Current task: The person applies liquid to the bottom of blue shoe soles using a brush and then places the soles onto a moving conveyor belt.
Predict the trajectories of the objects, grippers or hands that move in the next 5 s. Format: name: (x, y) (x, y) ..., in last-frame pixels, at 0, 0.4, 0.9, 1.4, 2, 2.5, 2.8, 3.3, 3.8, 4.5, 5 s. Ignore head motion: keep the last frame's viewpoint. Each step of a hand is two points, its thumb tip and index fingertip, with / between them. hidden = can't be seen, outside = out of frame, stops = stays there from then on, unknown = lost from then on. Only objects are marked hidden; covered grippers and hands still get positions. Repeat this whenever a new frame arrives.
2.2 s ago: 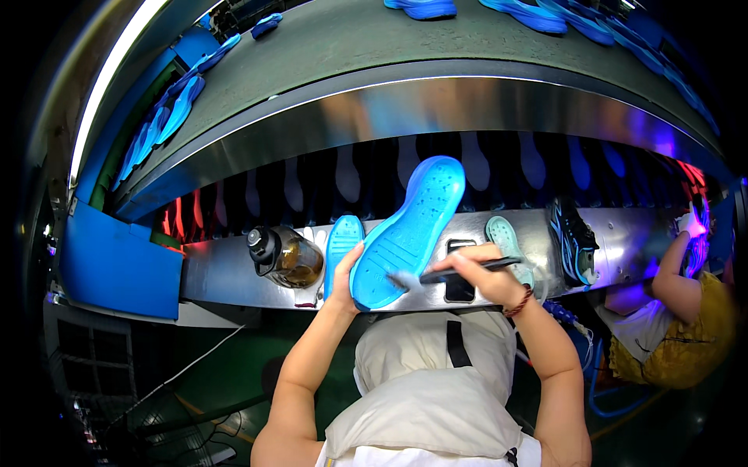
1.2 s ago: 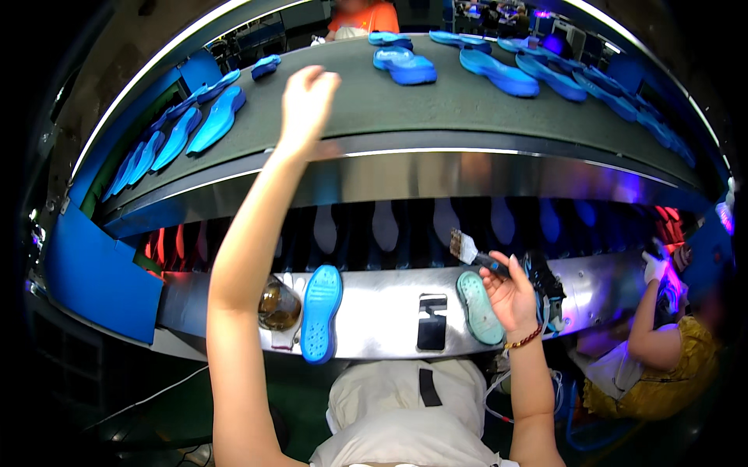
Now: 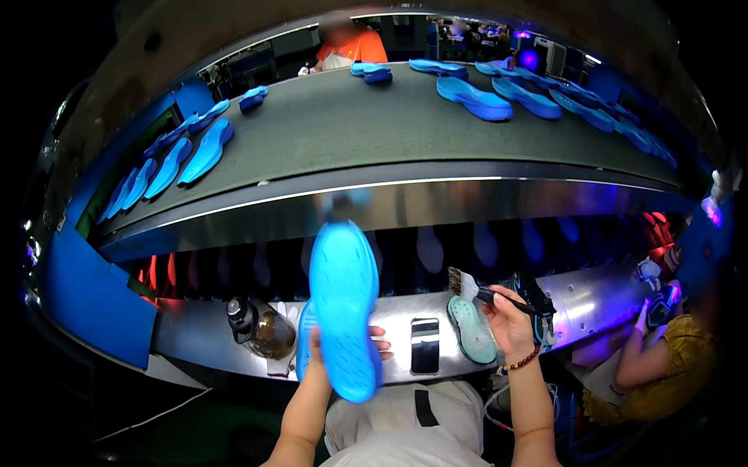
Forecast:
black-handled brush: (493, 298) (445, 307) (416, 327) (430, 337) (444, 356) (450, 342) (451, 339) (453, 362) (480, 362) (464, 339) (450, 357)
blue shoe sole: (346, 309) (405, 335) (397, 324) (404, 333) (372, 303) (357, 287) (365, 282) (441, 300) (427, 337) (394, 322) (390, 331)
left hand: (310, 327)/(372, 315) (355, 317)/(422, 313) (358, 311)/(398, 301) (356, 308)/(409, 302) (318, 300)/(393, 283) (301, 285)/(369, 259) (310, 276)/(377, 252) (402, 306)/(430, 309) (410, 322)/(423, 335) (355, 291)/(408, 292) (346, 300)/(398, 294)
right hand: (497, 300)/(493, 289) (446, 308)/(440, 299) (408, 330)/(406, 320) (420, 345)/(414, 332) (432, 366)/(423, 356) (446, 358)/(439, 344) (456, 345)/(449, 335) (446, 373)/(437, 363) (473, 371)/(461, 367) (459, 345)/(452, 333) (443, 367)/(434, 357)

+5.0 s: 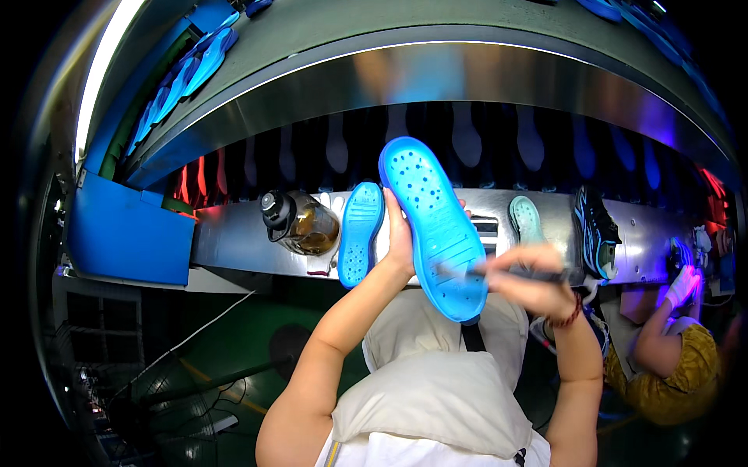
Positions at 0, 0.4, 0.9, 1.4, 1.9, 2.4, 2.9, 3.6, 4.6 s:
black-handled brush: (503, 272) (504, 255) (513, 282) (490, 310) (488, 332) (499, 313) (516, 278) (493, 256) (564, 242)
blue shoe sole: (435, 229) (418, 207) (411, 191) (450, 166) (477, 167) (478, 262) (468, 247) (448, 213) (416, 216)
left hand: (383, 189)/(447, 184) (354, 179)/(425, 158) (340, 157)/(426, 140) (398, 199)/(446, 179) (422, 166)/(476, 167) (470, 239)/(476, 247) (441, 220)/(460, 230) (420, 200)/(443, 203) (367, 228)/(394, 200)
right hand: (492, 283)/(484, 269) (493, 263)/(487, 246) (510, 296)/(504, 280) (488, 322)/(486, 306) (481, 339)/(474, 326) (494, 318)/(482, 310) (512, 291)/(502, 271) (473, 256)/(473, 243) (562, 244)/(561, 215)

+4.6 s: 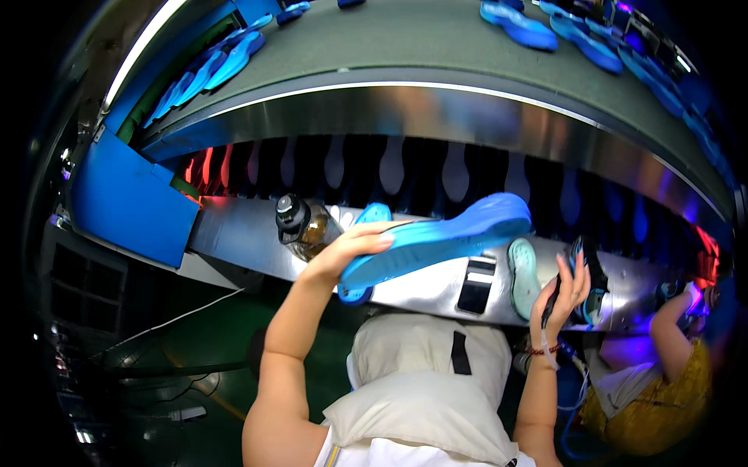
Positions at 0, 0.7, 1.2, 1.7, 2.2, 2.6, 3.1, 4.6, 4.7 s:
black-handled brush: (559, 284) (550, 285) (548, 298) (541, 291) (504, 293) (538, 267) (520, 268) (511, 307) (511, 314)
blue shoe sole: (435, 242) (297, 39) stops
blue shoe sole: (519, 25) (519, 25) (516, 41) (454, 161) (472, 277) (457, 261) (473, 268) (470, 252) (469, 249)
left hand: (390, 245)/(415, 224) (489, 21)/(475, 23) (533, 71)/(518, 57) (382, 221)/(460, 206) (462, 299)/(480, 281) (450, 278)/(473, 263) (430, 237)/(489, 246) (421, 219)/(490, 226) (420, 217)/(490, 226)
right hand: (557, 285)/(560, 259) (548, 279)/(575, 252) (544, 283)/(579, 256) (538, 280)/(563, 254) (502, 289)/(484, 260) (534, 264)/(543, 238) (523, 272)/(520, 258) (502, 310)/(499, 292) (505, 312)/(502, 295)

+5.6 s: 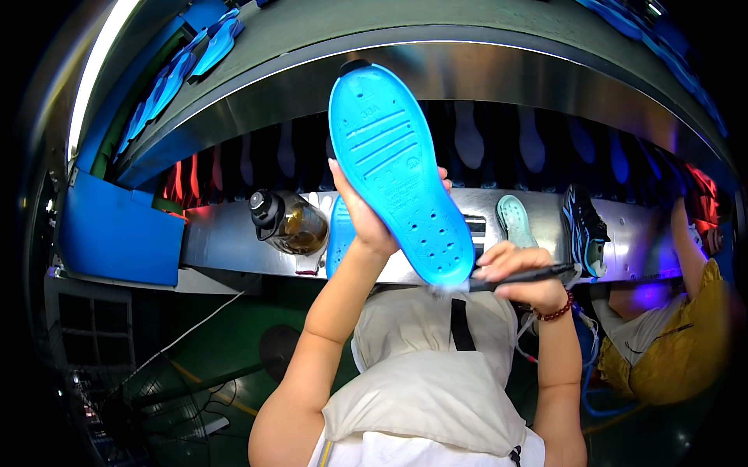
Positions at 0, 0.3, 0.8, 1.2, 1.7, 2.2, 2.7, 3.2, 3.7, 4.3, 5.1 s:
black-handled brush: (500, 280) (492, 265) (504, 309) (510, 283) (515, 294) (462, 294) (488, 275) (487, 300) (484, 297) (494, 282) (517, 265)
blue shoe sole: (399, 175) (452, 151) (482, 237) (465, 250) (420, 226) (419, 222) (412, 213) (395, 181) (436, 161) (473, 184) (454, 236)
left hand: (333, 161)/(423, 139) (398, 193)/(451, 175) (447, 231)/(465, 242) (432, 230)/(449, 245) (354, 191)/(395, 197) (377, 191)/(440, 187) (356, 179)/(431, 168) (330, 156)/(419, 142) (387, 193)/(434, 177) (422, 176)/(461, 183) (432, 222)/(447, 225)
right hand: (493, 283)/(490, 265) (492, 279)/(487, 260) (495, 314)/(485, 304) (501, 299)/(493, 290) (509, 301)/(503, 287) (458, 289)/(455, 281) (479, 282)/(472, 265) (486, 307)/(480, 293) (482, 303)/(479, 289) (486, 297)/(482, 285) (509, 278)/(499, 264)

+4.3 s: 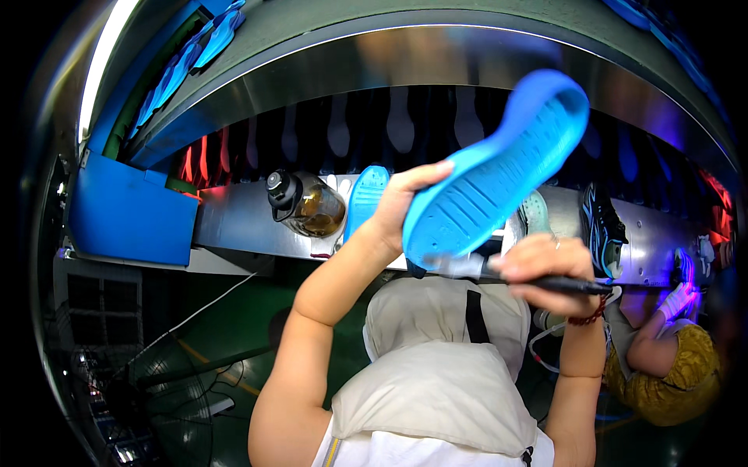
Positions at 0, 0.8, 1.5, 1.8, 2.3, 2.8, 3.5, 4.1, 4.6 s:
black-handled brush: (514, 274) (537, 259) (530, 279) (538, 244) (549, 229) (553, 226) (573, 218) (532, 223) (504, 204)
blue shoe sole: (497, 173) (475, 226) (474, 189) outside hidden hidden hidden hidden hidden
blue shoe sole: outside outside outside outside outside outside (474, 11) (483, 229) (486, 228)
left hand: (445, 161)/(484, 171) (453, 209)/(467, 214) (404, 186)/(437, 181) (223, 39)/(270, 5) outside outside (404, 33)/(402, 18) (431, 201)/(499, 212) (438, 201)/(489, 202)
right hand: (505, 289)/(502, 277) (528, 272)/(519, 256) (538, 282)/(530, 267) (555, 248)/(544, 236) (564, 229)/(552, 219) (569, 225)/(557, 219) (584, 221)/(578, 206) (537, 228)/(531, 213) (493, 206)/(491, 195)

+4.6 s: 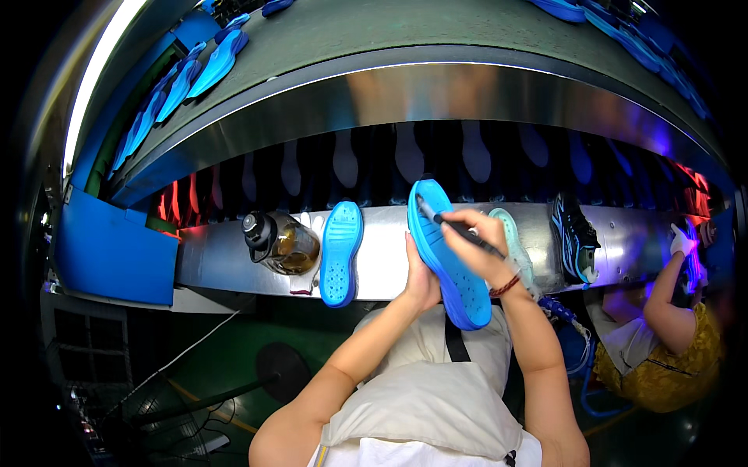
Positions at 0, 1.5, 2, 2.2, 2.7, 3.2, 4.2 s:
black-handled brush: (460, 230) (475, 292) (468, 282) (484, 269) (472, 301) (487, 267) (493, 322)
blue shoe sole: (448, 255) (406, 214) (401, 214) (399, 212) (390, 204) (394, 189) (456, 252)
left hand: (398, 234)/(450, 228) (350, 210)/(424, 196) (341, 209)/(421, 191) (338, 207)/(416, 188) (322, 203)/(408, 178) (328, 183)/(408, 156) (425, 244)/(446, 246)
right hand: (450, 233)/(447, 222) (467, 294)/(456, 278) (462, 289)/(454, 272) (469, 284)/(462, 268) (471, 310)/(461, 294) (485, 276)/(477, 261) (484, 324)/(471, 314)

